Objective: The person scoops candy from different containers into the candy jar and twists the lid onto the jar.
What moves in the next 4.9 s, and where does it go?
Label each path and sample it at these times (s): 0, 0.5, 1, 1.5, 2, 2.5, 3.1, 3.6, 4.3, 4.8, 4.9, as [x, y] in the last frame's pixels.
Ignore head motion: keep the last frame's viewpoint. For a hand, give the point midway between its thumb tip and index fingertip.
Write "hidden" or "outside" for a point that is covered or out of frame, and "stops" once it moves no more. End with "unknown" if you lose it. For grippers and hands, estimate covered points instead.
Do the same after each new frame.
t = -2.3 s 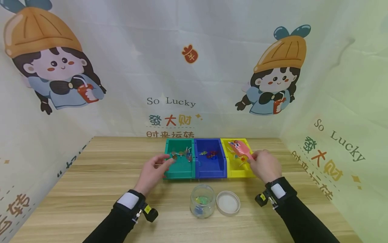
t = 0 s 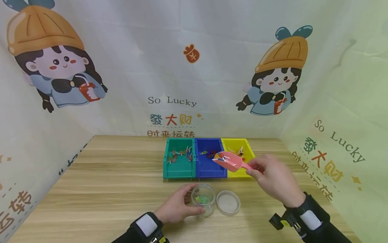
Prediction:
pink plastic scoop: [232, 162] [226, 179] [223, 185] [223, 184] [223, 185] [221, 186] [215, 165] [211, 148] [201, 143] [188, 158] [186, 162]
left hand: [197, 191] [198, 191] [198, 191] [199, 192] [199, 192] [199, 192] [195, 187] [182, 162] [162, 148] [163, 153] [163, 153]
right hand: [238, 168] [233, 178] [228, 178] [228, 177] [229, 179] [231, 179] [225, 169] [218, 156] [204, 151] [190, 157] [188, 158]

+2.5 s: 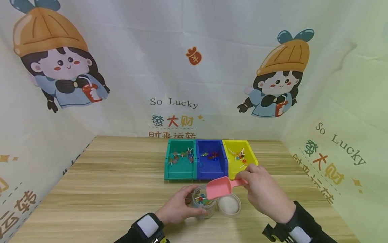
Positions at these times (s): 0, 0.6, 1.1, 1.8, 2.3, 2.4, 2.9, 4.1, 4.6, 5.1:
pink plastic scoop: [222, 187] [216, 166] [212, 150] [202, 145] [189, 159] [188, 163] [182, 167] [174, 155] [176, 154] [179, 151]
left hand: [200, 193] [196, 189] [184, 163] [163, 149] [164, 154] stops
right hand: [232, 181] [227, 170] [220, 158] [206, 152] [191, 158] [190, 159] [186, 163] [174, 154] [176, 157] [180, 157]

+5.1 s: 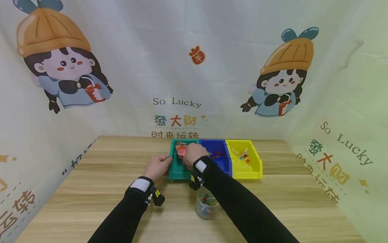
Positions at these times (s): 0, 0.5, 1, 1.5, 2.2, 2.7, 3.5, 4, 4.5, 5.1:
pink plastic scoop: [181, 151] [185, 151] [190, 151] [193, 151] [206, 150] [215, 153] [222, 166] [227, 177] [227, 186] [225, 189]
left hand: [169, 154] [169, 154] [166, 155] [166, 156] [176, 156] [187, 165] [202, 189] [203, 193] stops
right hand: [182, 157] [186, 159] [192, 160] [197, 158] [210, 155] [219, 159] [229, 171] [234, 180] [233, 184] [229, 183]

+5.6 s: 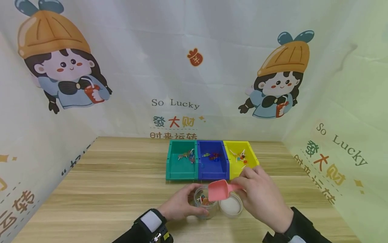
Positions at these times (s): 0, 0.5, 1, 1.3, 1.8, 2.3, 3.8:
pink plastic scoop: [222, 190] [223, 189] [221, 177] [222, 167] [226, 158] [221, 164] [207, 157]
left hand: [201, 193] [201, 193] [194, 174] [181, 158] [166, 152] [167, 158] [167, 156]
right hand: [225, 184] [228, 185] [227, 177] [227, 169] [230, 160] [222, 164] [206, 158]

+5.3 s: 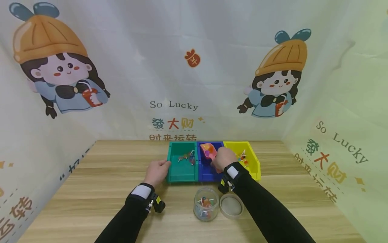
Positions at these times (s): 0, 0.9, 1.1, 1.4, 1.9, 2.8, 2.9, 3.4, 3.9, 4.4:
pink plastic scoop: [210, 152] [213, 152] [213, 151] [215, 151] [216, 153] [217, 158] [216, 160] [216, 171] [223, 183] [223, 191]
left hand: [167, 157] [165, 158] [164, 156] [164, 154] [171, 156] [190, 176] [192, 181] [201, 192] [202, 195] [202, 195]
right hand: [208, 163] [212, 163] [213, 161] [216, 159] [219, 159] [223, 164] [223, 165] [223, 175] [229, 183] [226, 186]

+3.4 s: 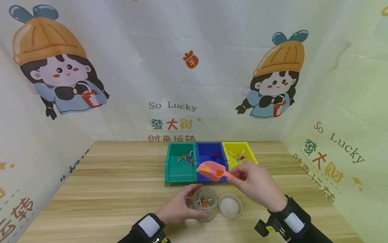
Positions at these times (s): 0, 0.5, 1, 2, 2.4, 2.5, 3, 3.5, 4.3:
pink plastic scoop: [215, 171] [221, 183] [221, 191] [221, 189] [223, 192] [223, 192] [223, 177] [229, 159] [248, 152]
left hand: [199, 192] [200, 195] [201, 195] [201, 195] [201, 195] [201, 195] [197, 181] [178, 156] [163, 154]
right hand: [221, 175] [227, 183] [225, 186] [224, 185] [227, 189] [227, 189] [227, 179] [232, 162] [245, 154]

